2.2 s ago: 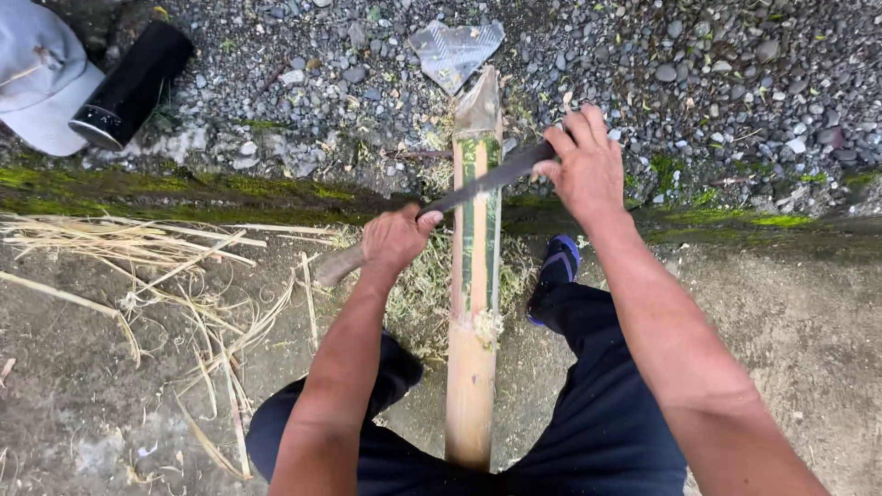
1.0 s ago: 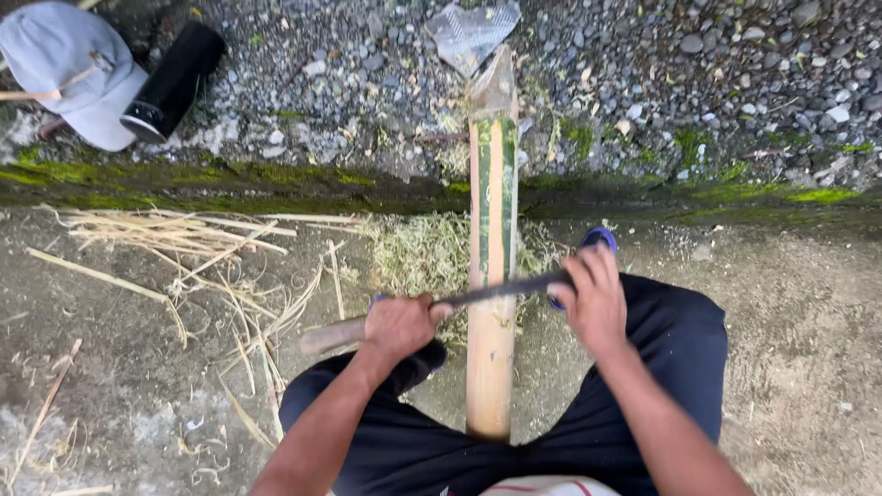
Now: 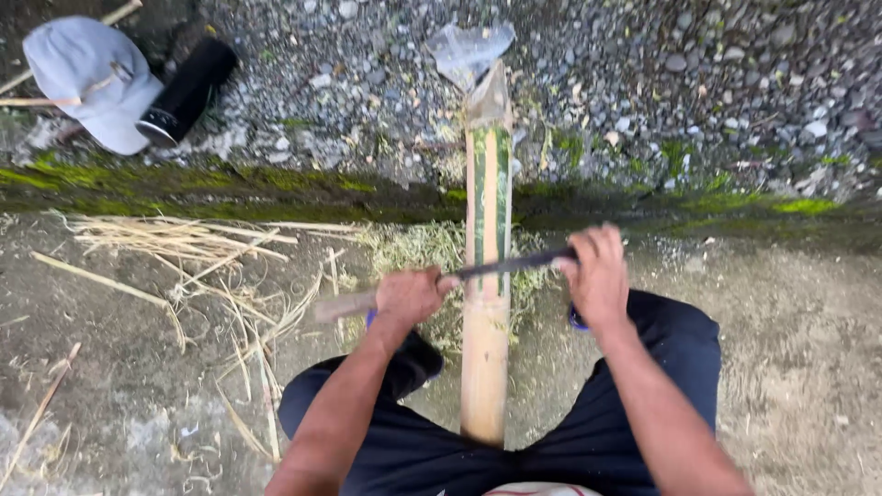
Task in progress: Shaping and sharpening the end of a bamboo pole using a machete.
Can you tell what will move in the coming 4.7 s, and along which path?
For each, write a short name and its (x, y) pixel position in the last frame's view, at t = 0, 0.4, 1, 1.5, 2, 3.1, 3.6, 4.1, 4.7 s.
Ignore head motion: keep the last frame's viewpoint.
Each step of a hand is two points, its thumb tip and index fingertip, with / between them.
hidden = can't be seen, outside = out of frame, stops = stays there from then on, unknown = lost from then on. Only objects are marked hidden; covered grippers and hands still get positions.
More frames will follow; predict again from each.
machete: (469, 273) (461, 293) (469, 257) (464, 256) (484, 255) (468, 298) (467, 320) (462, 309) (460, 316)
left hand: (456, 281)/(431, 285) (449, 295)/(426, 300) (439, 271)/(424, 274) (443, 273)/(423, 280) (448, 276)/(433, 287) (463, 310)/(438, 317) (459, 309)/(437, 313) (442, 331)/(433, 318) (408, 321)/(396, 324)
right hand: (554, 269)/(571, 245) (545, 278)/(558, 252) (545, 258)/(561, 233) (539, 247)/(552, 221) (653, 263)/(695, 234) (694, 289)/(722, 270) (698, 290)/(726, 273) (543, 305)/(540, 270) (546, 322)/(542, 311)

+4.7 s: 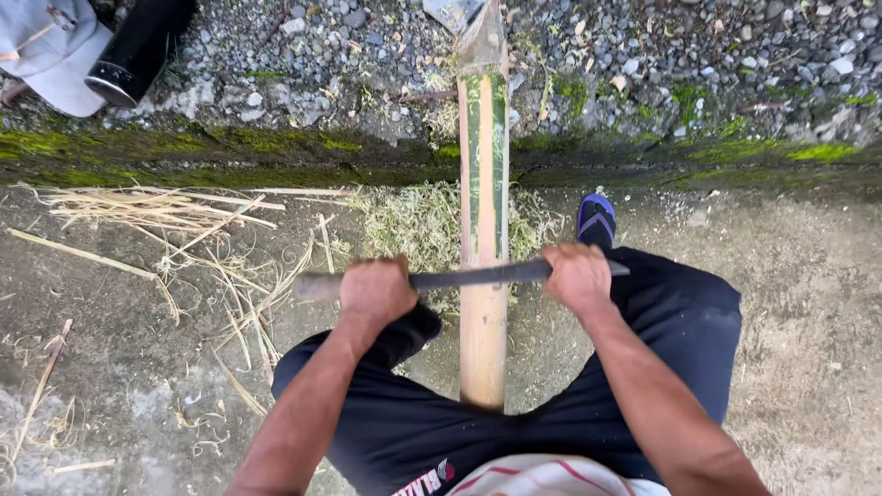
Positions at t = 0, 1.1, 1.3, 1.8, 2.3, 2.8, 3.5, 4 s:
machete: (462, 278) (463, 270) (468, 277) (470, 286) (471, 287) (469, 272) (473, 244) (485, 212)
left hand: (408, 285)/(395, 289) (414, 286)/(406, 286) (412, 278)/(405, 280) (409, 282)/(402, 283) (406, 280)/(403, 279) (410, 267)/(405, 261) (415, 241)/(419, 232) (444, 237)/(439, 236)
right hand: (551, 281)/(546, 270) (557, 278)/(546, 268) (559, 272)/(548, 263) (560, 283)/(549, 267) (562, 274)/(552, 264) (560, 257)/(554, 249) (563, 235)/(556, 218) (555, 213)/(566, 190)

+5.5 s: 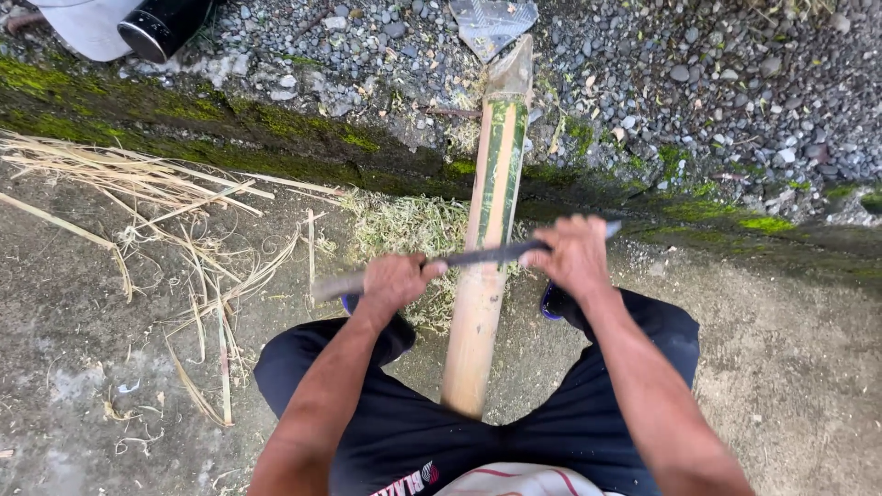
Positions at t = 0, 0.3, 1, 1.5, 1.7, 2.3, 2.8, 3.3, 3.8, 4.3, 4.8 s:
machete: (471, 258) (467, 262) (468, 272) (460, 261) (461, 276) (468, 274) (479, 261) (477, 256) (477, 280) (477, 248) (482, 260)
left hand: (445, 270)/(420, 271) (444, 271)/(415, 279) (453, 275)/(420, 284) (467, 266)/(429, 275) (468, 276)/(428, 285) (453, 273)/(422, 279) (453, 270)/(429, 278) (450, 266)/(428, 274) (454, 279)/(429, 289) (456, 258)/(430, 265) (451, 266)/(434, 280)
right hand: (523, 266)/(535, 240) (519, 269)/(534, 243) (530, 277)/(541, 257) (527, 289)/(535, 282) (525, 294)/(535, 282) (529, 286)/(546, 264) (526, 267)/(541, 239) (521, 263)/(535, 239) (530, 290)/(549, 265) (528, 264)/(546, 239) (519, 260)/(529, 238)

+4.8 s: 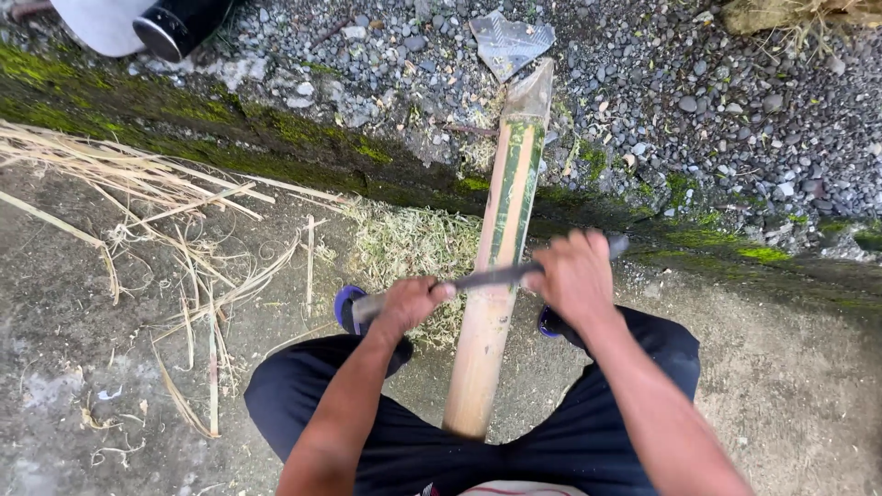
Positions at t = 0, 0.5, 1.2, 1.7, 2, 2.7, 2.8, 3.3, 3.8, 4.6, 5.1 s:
machete: (485, 278) (480, 289) (483, 327) (487, 308) (481, 276) (469, 316) (470, 332) (414, 229) (336, 221) (390, 197) (419, 196)
left hand: (453, 282)/(433, 295) (457, 293)/(429, 297) (418, 325)/(415, 302) (414, 308)/(420, 298) (417, 286)/(413, 276) (409, 303)/(403, 292) (409, 323)/(400, 314) (412, 272)/(403, 277) (370, 298)/(377, 311) (414, 261)/(424, 269) (440, 246)/(445, 261)
right hand: (525, 281)/(536, 260) (533, 298)/(551, 271) (558, 344)/(557, 323) (560, 328)/(558, 313) (559, 295)/(556, 279) (553, 345)/(546, 316) (554, 348)/(546, 318) (495, 267)/(511, 227) (490, 384)/(482, 369) (528, 227)/(534, 224) (496, 263)/(492, 249)

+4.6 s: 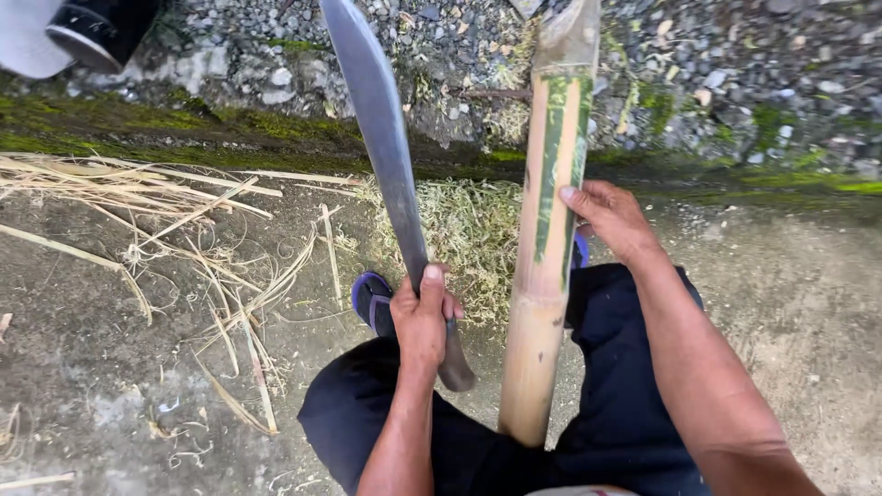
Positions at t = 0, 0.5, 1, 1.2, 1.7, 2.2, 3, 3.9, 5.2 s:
machete: (400, 200) (433, 185) (443, 167) (456, 170) (457, 198) (477, 206) (526, 115) (522, 152) (517, 157)
bamboo pole: (547, 227) (530, 232) (535, 230) (543, 227) (532, 245) stops
left hand: (435, 268)/(448, 272) (463, 239)/(471, 253) (471, 226)/(474, 242) (477, 229)/(480, 246) (459, 251)/(462, 270) (465, 246)/(468, 265) (515, 122)/(484, 134) (502, 165)/(471, 176) (478, 184)/(447, 206)
right hand: (560, 206)/(567, 197) (527, 249)/(521, 229) (520, 244)/(529, 228) (533, 238)/(538, 220) (596, 230)/(596, 211) (597, 232)/(593, 217) (601, 103)/(613, 66) (590, 138)/(603, 112) (588, 136)/(600, 97)

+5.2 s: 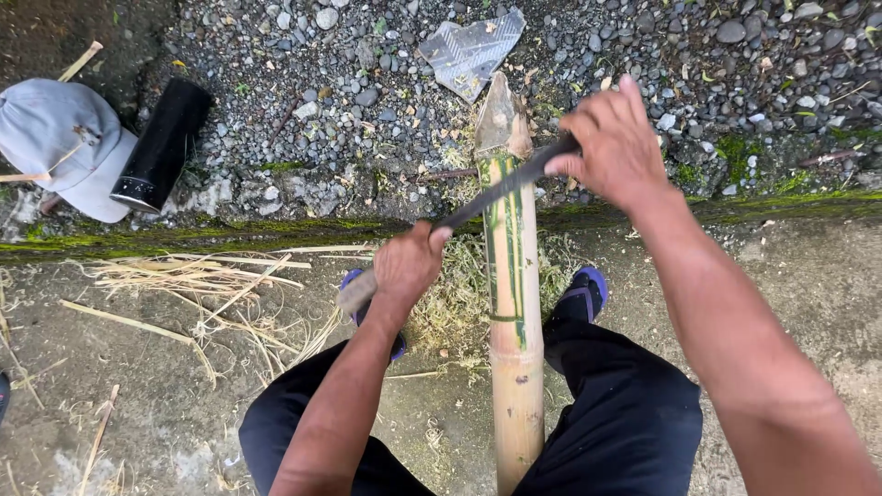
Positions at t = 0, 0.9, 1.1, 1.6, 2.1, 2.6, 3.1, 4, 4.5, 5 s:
machete: (482, 201) (488, 230) (495, 294) (477, 180) (487, 304) (477, 203) (482, 214) (483, 163) (485, 170) (490, 319)
left hand: (447, 232)/(427, 253) (452, 255)/(433, 271) (459, 313)/(435, 328) (449, 209)/(428, 224) (452, 318)/(430, 332) (442, 236)/(429, 253) (445, 245)/(429, 262) (461, 187)/(443, 205) (466, 190)/(442, 197) (467, 325)/(444, 339)
right hand: (550, 172)/(561, 130) (555, 210)/(567, 175) (557, 282)/(577, 246) (546, 156)/(561, 107) (557, 289)/(578, 245) (536, 180)/(542, 135) (546, 196)/(565, 161) (564, 134)/(578, 94) (562, 156)/(588, 122) (555, 310)/(586, 282)

